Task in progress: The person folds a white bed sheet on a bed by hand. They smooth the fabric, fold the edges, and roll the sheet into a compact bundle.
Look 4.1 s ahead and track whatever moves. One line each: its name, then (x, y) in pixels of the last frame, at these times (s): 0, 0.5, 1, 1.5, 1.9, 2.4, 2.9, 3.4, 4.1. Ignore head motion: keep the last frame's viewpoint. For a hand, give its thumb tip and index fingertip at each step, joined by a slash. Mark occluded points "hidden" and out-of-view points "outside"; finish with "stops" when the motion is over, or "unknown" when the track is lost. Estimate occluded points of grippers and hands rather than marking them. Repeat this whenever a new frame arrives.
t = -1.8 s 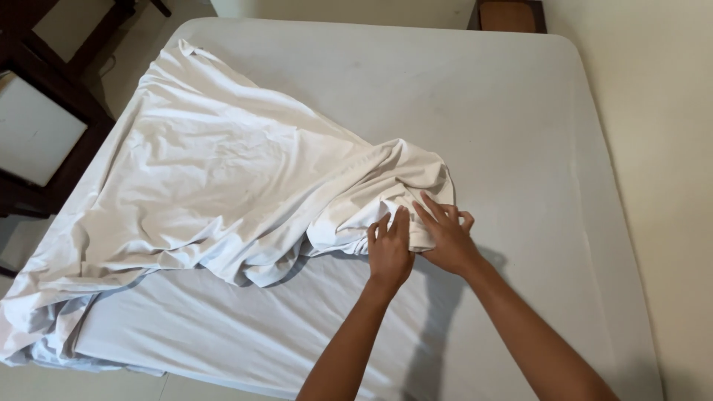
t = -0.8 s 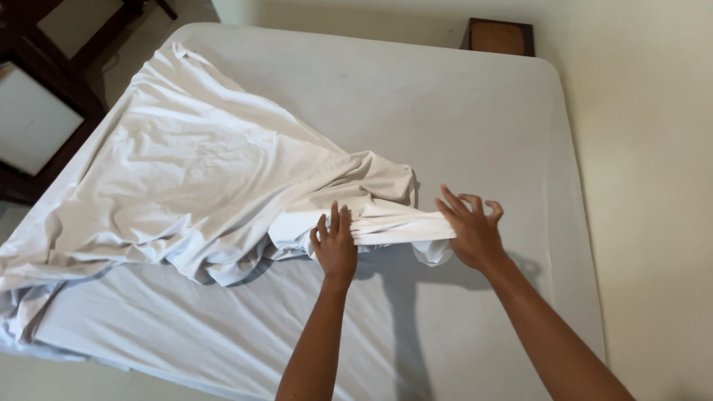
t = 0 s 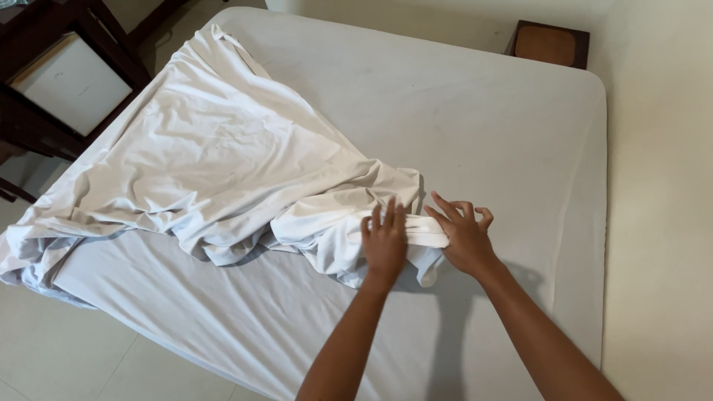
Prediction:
white bed sheet: (256, 184) (254, 186) (248, 187) (253, 182) (254, 177) (258, 174) (256, 176) (245, 179) (233, 164)
left hand: (394, 224)/(399, 205) (351, 222)/(349, 196) (378, 236)/(379, 205) (371, 225)/(371, 204) (347, 220)/(347, 194) (390, 216)/(394, 187) (359, 223)/(361, 195) (380, 221)/(387, 196) (396, 230)/(404, 215)
right hand: (442, 238)/(426, 211) (474, 217)/(455, 193) (418, 252)/(423, 196) (437, 229)/(419, 208) (454, 211)/(440, 191) (430, 221)/(410, 191) (460, 214)/(452, 186) (411, 217)/(401, 201) (412, 245)/(414, 209)

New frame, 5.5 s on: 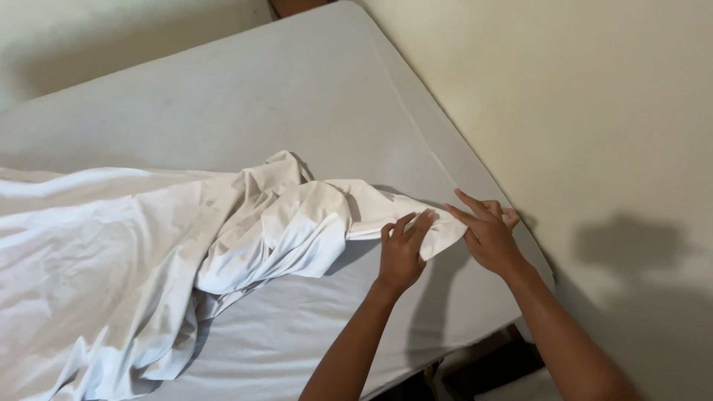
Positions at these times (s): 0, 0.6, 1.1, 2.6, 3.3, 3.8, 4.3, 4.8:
white bed sheet: (162, 251) (154, 233) (156, 223) (120, 260) (141, 254) (169, 246) (146, 303) (146, 303)
left hand: (412, 246)/(429, 214) (409, 222)/(411, 206) (399, 246)/(394, 218) (353, 230)/(358, 209) (415, 254)/(425, 217) (381, 236)/(385, 221) (385, 259)/(373, 242) (343, 343)/(330, 324)
right hand: (471, 230)/(445, 210) (481, 230)/(462, 217) (503, 227)/(478, 213) (468, 234)/(449, 209) (441, 252)/(430, 215) (529, 218)/(517, 185) (469, 257)/(468, 222) (445, 290)/(437, 256)

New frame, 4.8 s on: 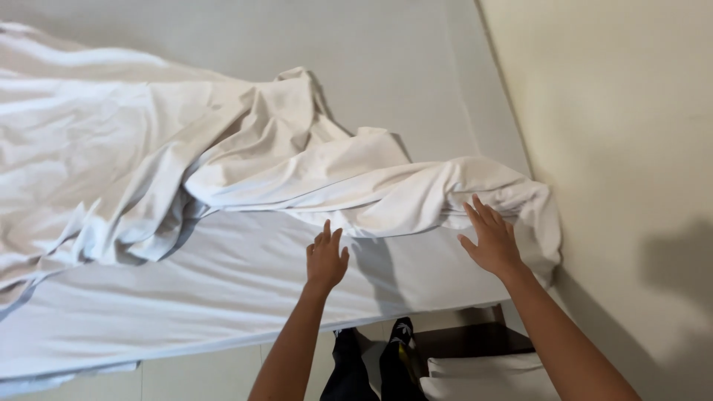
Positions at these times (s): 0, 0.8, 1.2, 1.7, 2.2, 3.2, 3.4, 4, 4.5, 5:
white bed sheet: (173, 150) (173, 150) (173, 150) (173, 150) (185, 185) (187, 170) (186, 167) (192, 169) stops
left hand: (346, 251)/(339, 231) (225, 317)/(210, 296) (183, 304)/(166, 283) (150, 272)/(123, 252) (144, 256)/(121, 236) (179, 247)/(157, 213) (167, 233)/(155, 211) (165, 210)/(153, 195) (167, 213)/(162, 196) (169, 214)/(163, 198)
right hand: (460, 238)/(465, 204) (303, 269)/(289, 236) (242, 263)/(225, 234) (181, 223)/(165, 198) (196, 216)/(168, 196) (178, 214)/(171, 188) (170, 223)/(164, 190) (191, 202)/(178, 187) (160, 230)/(162, 189) (182, 240)/(167, 203)

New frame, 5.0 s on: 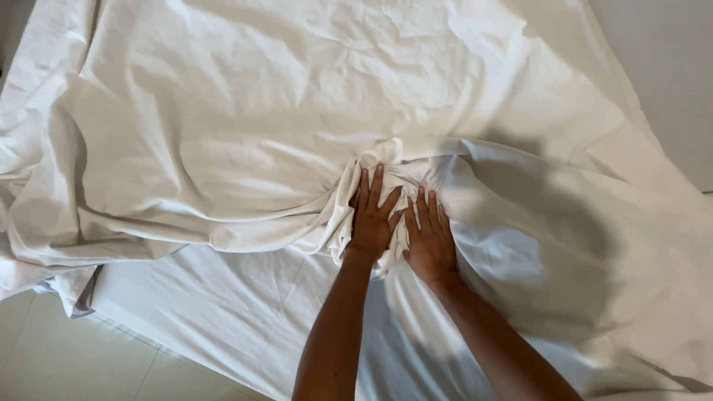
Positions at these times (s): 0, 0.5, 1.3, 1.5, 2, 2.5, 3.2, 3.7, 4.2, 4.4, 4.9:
white bed sheet: (401, 139) (393, 135) (405, 149) (413, 154) (436, 164) (441, 174) (452, 185) (444, 155) (465, 104) (463, 104) (463, 114)
left hand: (402, 213)/(401, 189) (406, 214)/(402, 189) (408, 291)/(423, 266) (421, 303)/(436, 281) (456, 344)/(475, 321) (444, 358)/(465, 325) (430, 371)/(452, 331) (440, 337)/(462, 297) (454, 300)/(481, 286) (459, 300)/(479, 280) (460, 302)/(481, 284)
right hand: (406, 250)/(408, 199) (419, 228)/(411, 203) (444, 309)/(428, 275) (464, 316)/(444, 288) (510, 355)/(481, 330) (480, 368)/(471, 333) (468, 376)/(463, 343) (486, 338)/(474, 307) (504, 312)/(496, 284) (500, 309)/(491, 275) (504, 305)/(494, 274)

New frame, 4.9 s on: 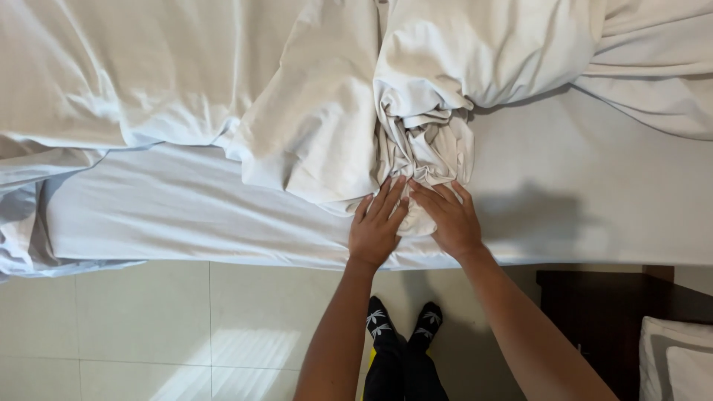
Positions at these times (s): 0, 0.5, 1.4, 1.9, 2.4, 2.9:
white bed sheet: (356, 61) (353, 92) (415, 191) (447, 206) stops
left hand: (393, 228)/(403, 204) (414, 246)/(416, 231) (358, 333)/(364, 319) (417, 356)/(399, 322) (430, 384)/(414, 351) (444, 345)/(428, 309)
right hand: (432, 219)/(413, 193) (453, 244)/(429, 219) (643, 310)/(637, 282) (615, 346)/(611, 287) (655, 343)/(667, 288) outside

